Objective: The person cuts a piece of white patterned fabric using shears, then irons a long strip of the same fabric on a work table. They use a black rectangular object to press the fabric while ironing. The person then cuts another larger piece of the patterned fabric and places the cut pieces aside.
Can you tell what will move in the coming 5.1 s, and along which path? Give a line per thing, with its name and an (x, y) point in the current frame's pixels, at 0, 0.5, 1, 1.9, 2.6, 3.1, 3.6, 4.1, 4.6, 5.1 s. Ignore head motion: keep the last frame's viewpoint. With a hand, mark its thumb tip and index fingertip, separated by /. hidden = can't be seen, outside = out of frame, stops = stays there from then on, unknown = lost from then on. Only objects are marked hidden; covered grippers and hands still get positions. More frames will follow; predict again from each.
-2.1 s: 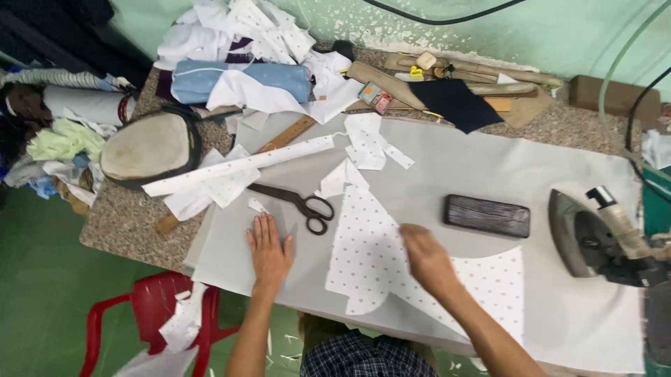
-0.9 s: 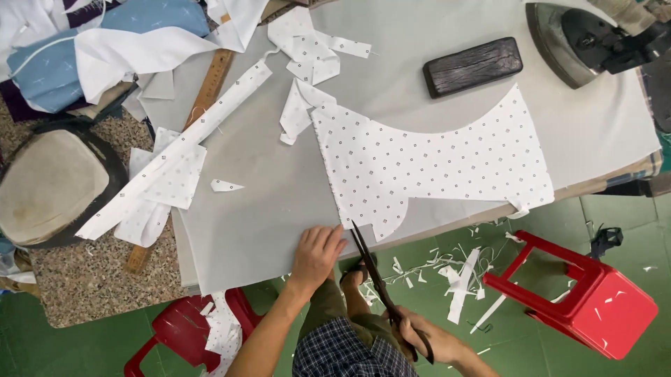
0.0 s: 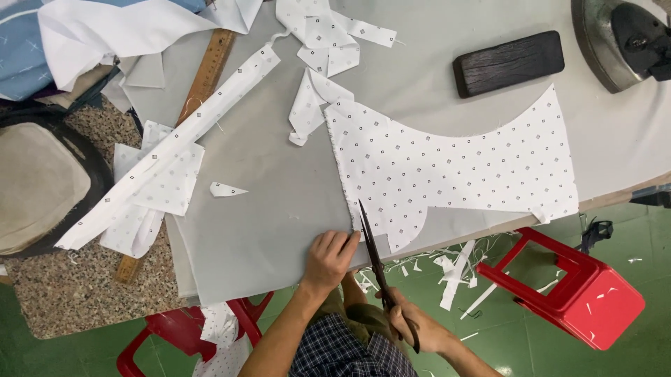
large black shears: (381, 278) (378, 264) (373, 241) (389, 237) (499, 305) (479, 243) (490, 231) (523, 223) (526, 242) (480, 216)
large white patterned fabric piece: (451, 173) (452, 174) (453, 172) (451, 170) (451, 170) (451, 170) (451, 170) (451, 170) (451, 170) (419, 147)
thin patterned fabric strip: hidden hidden hidden (344, 185) (256, 163) stops
left hand: (351, 233)/(356, 234) (355, 235)/(356, 235) (357, 236)/(356, 236) (330, 223)/(333, 218) (431, 213)/(433, 174) (448, 173)/(467, 140) (451, 173)/(466, 139) (449, 174)/(465, 139) (449, 172)/(467, 138) (408, 155)/(418, 114)
right hand: (390, 310)/(373, 298) (382, 292)/(366, 283) (382, 262)/(362, 260) (396, 270)/(394, 277) (504, 329)/(464, 317) (475, 256)/(438, 240) (482, 240)/(446, 228) (510, 227)/(475, 228) (522, 258)/(484, 247) (467, 230)/(443, 227)

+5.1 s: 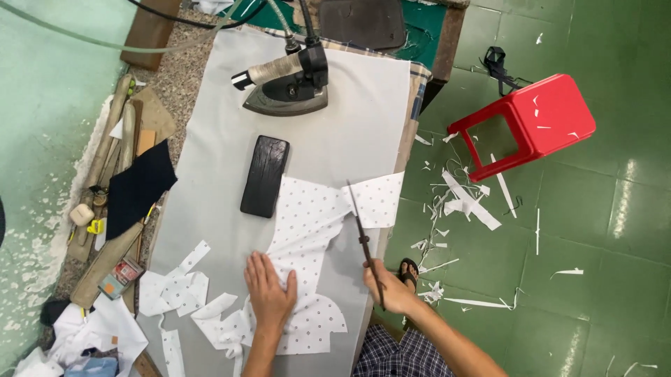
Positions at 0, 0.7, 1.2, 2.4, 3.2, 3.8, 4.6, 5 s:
large black shears: (365, 243) (335, 306) (313, 296) (325, 141) (327, 210) (329, 209) (372, 314) (361, 310)
large white patterned fabric piece: (299, 246) (250, 325) (243, 339) (258, 317) (278, 307) stops
left hand: (291, 272)/(263, 254) (298, 286)/(285, 262) (279, 294)/(251, 278) (343, 221)/(310, 217) (310, 327)/(282, 338) (318, 354)/(287, 363) (314, 338)/(281, 341) (312, 340)/(279, 344)
right hand: (364, 268)/(361, 271) (346, 332)/(343, 336) (321, 321)/(325, 324) (355, 159)/(335, 126) (358, 219)/(333, 195) (361, 220)/(335, 194) (399, 333)/(395, 332) (382, 336)/(385, 329)

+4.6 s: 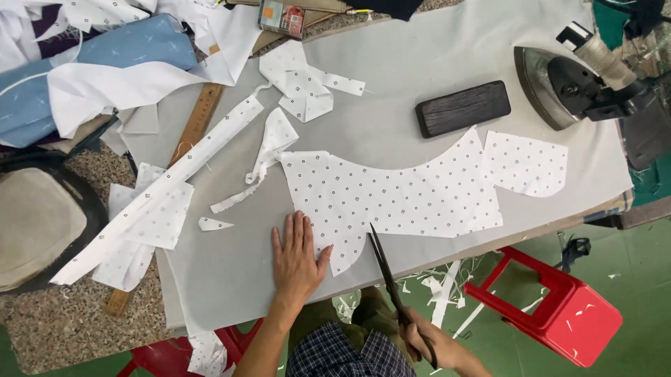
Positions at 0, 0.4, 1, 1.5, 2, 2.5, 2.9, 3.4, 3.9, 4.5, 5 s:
large black shears: (392, 288) (377, 273) (370, 250) (365, 227) (393, 224) (366, 237) (345, 248) (319, 234) (402, 169) (421, 213) (349, 310)
rounded patterned fabric piece: hidden hidden hidden hidden (311, 227) (277, 253) (277, 255) (277, 255) (296, 253) (276, 223) (258, 238)
left hand: (331, 247)/(307, 217) (330, 247)/(305, 217) (330, 246)/(304, 217) (329, 246)/(304, 216) (312, 276)/(286, 239) (337, 254)/(296, 249) (337, 249)/(299, 244) (337, 248)/(298, 244) (295, 243)/(270, 247) (260, 249)/(246, 241) (296, 279)/(265, 250)
right hand: (406, 326)/(387, 318) (379, 308)/(372, 304) (374, 284)/(369, 287) (369, 258)/(373, 270) (412, 250)/(400, 256) (404, 242)/(406, 244) (378, 254)/(391, 251) (353, 242)/(371, 235) (419, 187)/(420, 199) (432, 245)/(424, 245) (370, 340)/(359, 325)

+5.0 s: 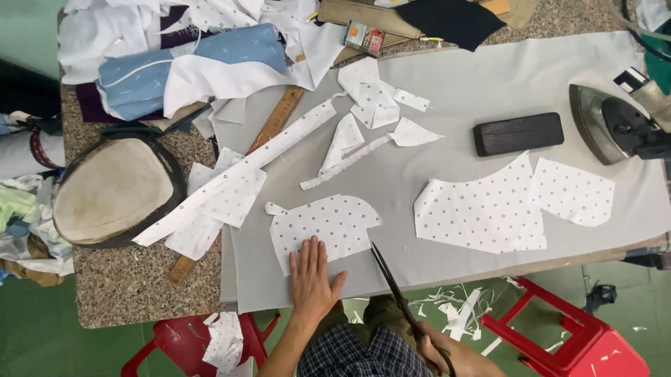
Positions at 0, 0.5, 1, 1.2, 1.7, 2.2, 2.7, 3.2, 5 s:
large black shears: (404, 304) (387, 290) (380, 266) (377, 256) (462, 218) (459, 98) (443, 81) (450, 100) (450, 100)
rounded patterned fabric piece: (323, 228) (323, 228) (323, 228) (323, 228) (323, 226) (260, 199) (263, 210) stops
thin patterned fabric strip: (346, 162) (346, 162) (346, 162) (346, 162) (346, 162) (346, 162) (346, 162) (321, 178) hidden
bunch of patterned fabric scraps: (372, 94) (372, 94) (372, 94) (372, 94) (372, 94) (372, 94) (372, 94) (356, 172) hidden
left hand: (346, 273)/(321, 241) (346, 270)/(322, 238) (345, 269)/(321, 238) (345, 269)/(321, 238) (327, 247)/(298, 225) (272, 217)/(249, 214) (354, 204)/(328, 186) (337, 214)/(311, 193) (519, 181)/(490, 161)
right hand: (420, 336)/(403, 325) (393, 324)/(385, 314) (384, 293)/(379, 291) (377, 287)/(383, 295) (440, 249)/(449, 249) (449, 132)/(458, 113) (432, 122)/(419, 107) (346, 222)/(343, 197) outside

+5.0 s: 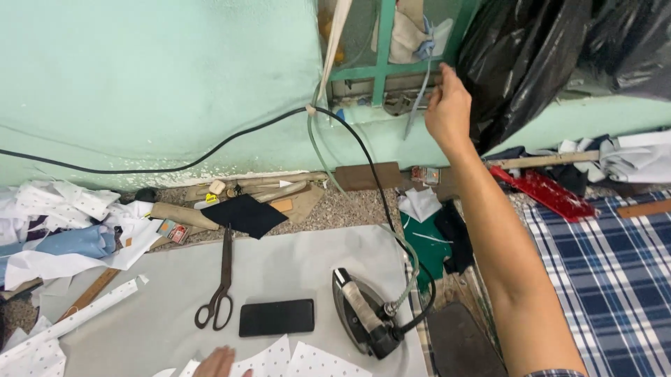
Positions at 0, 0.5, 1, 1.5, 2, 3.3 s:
large black shears: (222, 285) (222, 285) (222, 285) (222, 285) (222, 285) (226, 269)
plain white fabric piece: hidden hidden (338, 264) outside (118, 367) outside
left hand: (267, 365)/(248, 341) (333, 303)/(327, 286) (292, 349)/(305, 321) outside outside outside
right hand: (440, 90)/(439, 66) (428, 74)/(437, 43) (361, 316)/(350, 286) outside/(229, 371) outside (233, 307)/(243, 283)

